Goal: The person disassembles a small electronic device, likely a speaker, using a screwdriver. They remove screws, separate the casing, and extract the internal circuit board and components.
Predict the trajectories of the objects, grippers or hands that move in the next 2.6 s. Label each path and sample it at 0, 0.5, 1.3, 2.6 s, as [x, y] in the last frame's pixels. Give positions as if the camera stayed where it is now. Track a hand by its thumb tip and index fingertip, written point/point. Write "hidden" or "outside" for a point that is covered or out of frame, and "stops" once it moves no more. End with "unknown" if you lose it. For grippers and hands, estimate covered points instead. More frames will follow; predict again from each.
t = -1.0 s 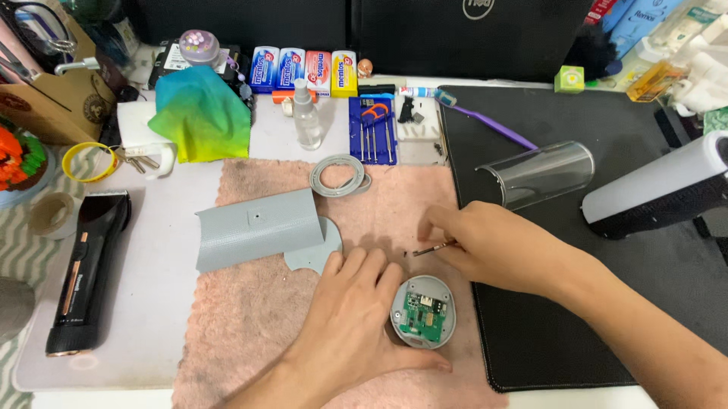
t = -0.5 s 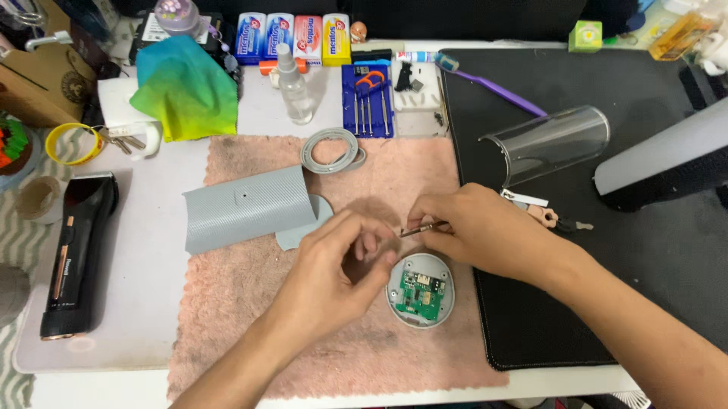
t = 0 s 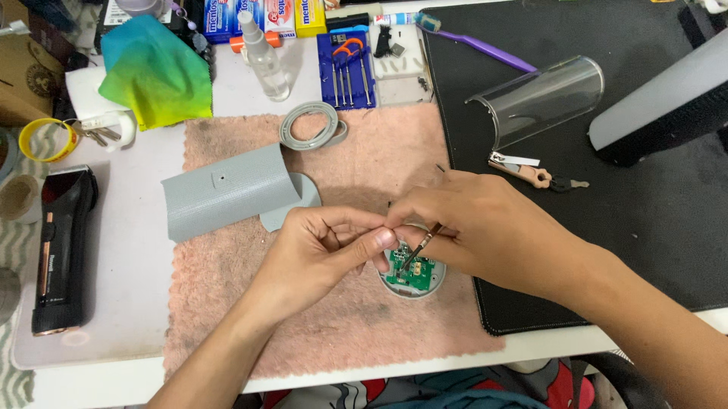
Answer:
small metal precision screwdriver: [420, 247] [426, 233] [415, 246] hidden
left hand: [389, 243]/[401, 231] [396, 254]/[402, 241] [396, 257]/[404, 242] [389, 285]/[400, 270]
right hand: [401, 238]/[396, 237] [468, 240]/[435, 218] [442, 254]/[441, 243] [438, 261]/[414, 268]

